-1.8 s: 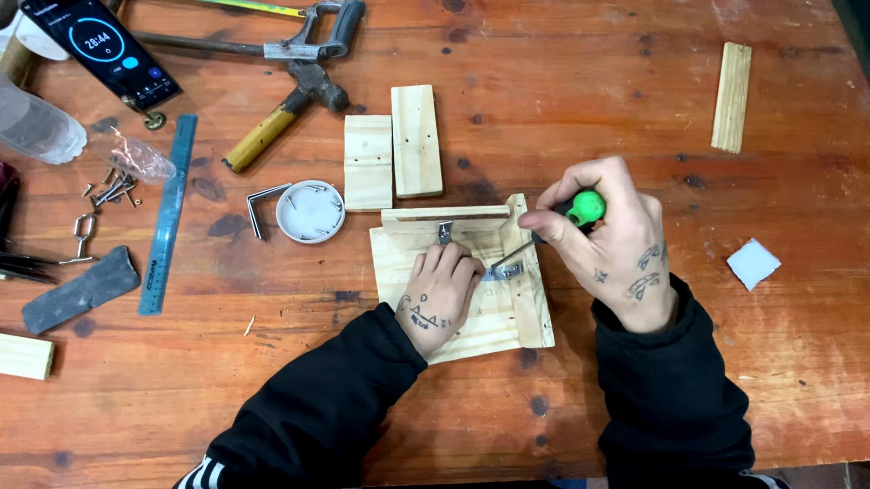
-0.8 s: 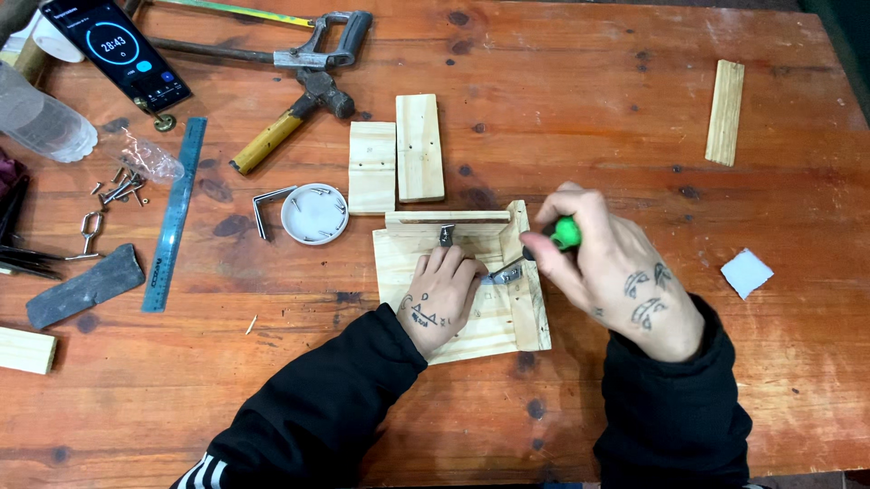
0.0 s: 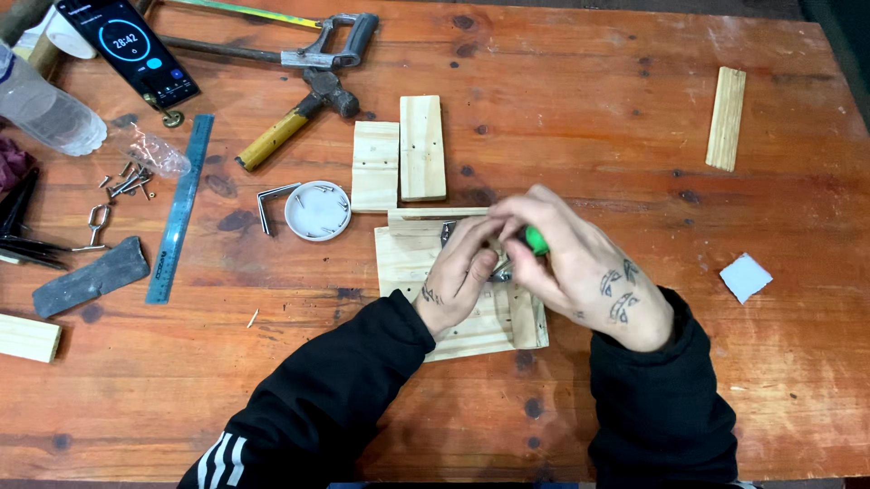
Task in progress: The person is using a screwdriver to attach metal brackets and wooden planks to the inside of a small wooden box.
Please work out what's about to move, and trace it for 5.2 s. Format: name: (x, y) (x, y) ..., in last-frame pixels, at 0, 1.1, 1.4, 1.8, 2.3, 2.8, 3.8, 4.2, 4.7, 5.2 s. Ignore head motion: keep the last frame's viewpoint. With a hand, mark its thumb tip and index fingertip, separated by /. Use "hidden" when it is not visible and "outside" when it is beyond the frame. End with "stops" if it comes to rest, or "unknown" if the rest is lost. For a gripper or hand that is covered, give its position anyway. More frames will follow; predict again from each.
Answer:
green and black screwdriver: (523, 244) (519, 226) (523, 219) (543, 224) (534, 230) (536, 220) (531, 225) (518, 224) (525, 227) (527, 222)
left hand: (488, 257)/(503, 219) (522, 249)/(507, 243) (520, 239)/(520, 215) (541, 254)/(519, 244) (542, 253)/(513, 247) (531, 245)/(529, 236) (522, 241)/(529, 221) (521, 237)/(518, 198) (527, 251)/(533, 206) (526, 250)/(526, 235)
right hand: (512, 241)/(497, 201) (500, 213)/(507, 166) (524, 220)/(522, 185) (521, 203)/(536, 200) (524, 212)/(509, 196) (522, 196)/(542, 189) (542, 216)/(520, 189) (519, 213)/(511, 179) (531, 222)/(513, 185) (530, 219)/(519, 187)

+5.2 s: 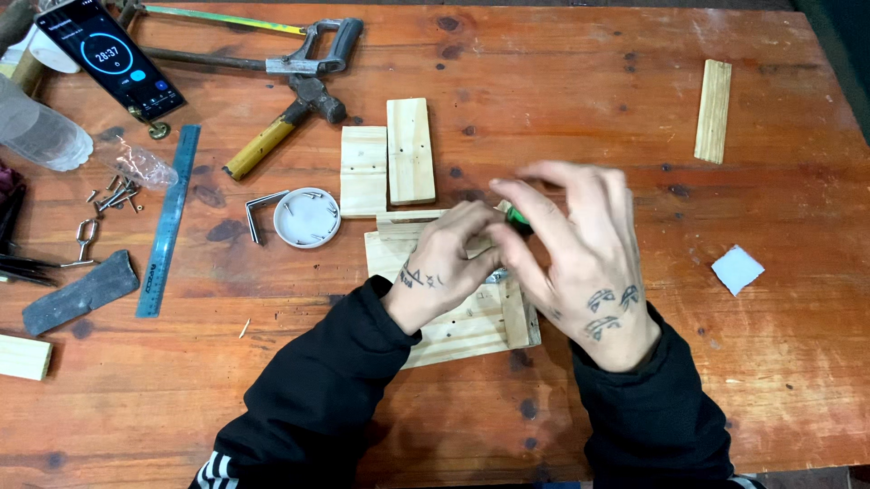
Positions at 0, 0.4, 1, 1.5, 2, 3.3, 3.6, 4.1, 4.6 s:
green and black screwdriver: (513, 221) (517, 224) (519, 229) (534, 210) (522, 241) (501, 236) (498, 242) (488, 232) (488, 236)
left hand: (514, 250)/(513, 235) (511, 246)/(508, 230) (528, 247)/(524, 206) (520, 240)/(510, 222) (491, 241)/(496, 208) (486, 253)/(501, 226) (485, 253)/(485, 234) (488, 250)/(476, 228) (488, 260)/(497, 225)
right hand: (513, 219)/(501, 187) (502, 215)/(505, 186) (532, 225)/(509, 195) (551, 206)/(538, 156) (501, 235)/(515, 185) (452, 239)/(485, 205) (483, 224)/(469, 206) (486, 214)/(469, 184) (483, 235)/(462, 210)

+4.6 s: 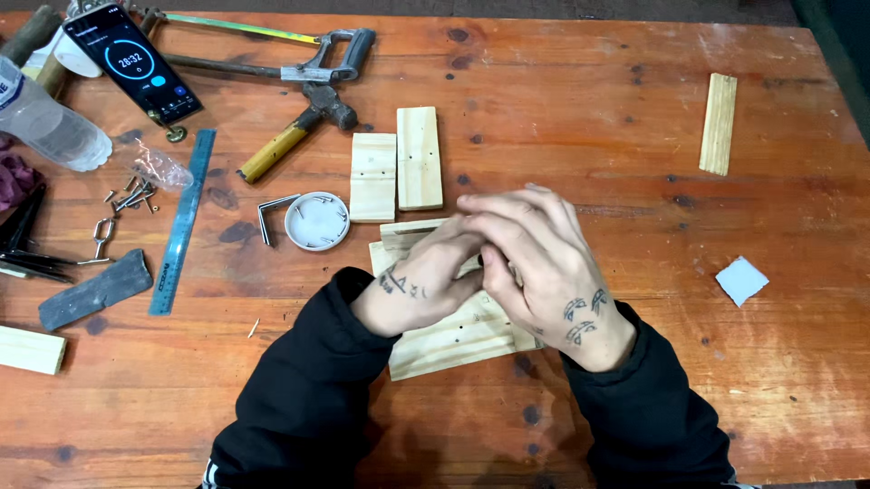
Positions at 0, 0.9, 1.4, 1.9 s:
left hand: (495, 266)/(504, 233) (491, 266)/(496, 246) (489, 262)/(489, 247) (487, 265)/(475, 249)
right hand: (491, 241)/(471, 217) (472, 242)/(476, 225) (464, 250)/(469, 231) (467, 250)/(472, 231)

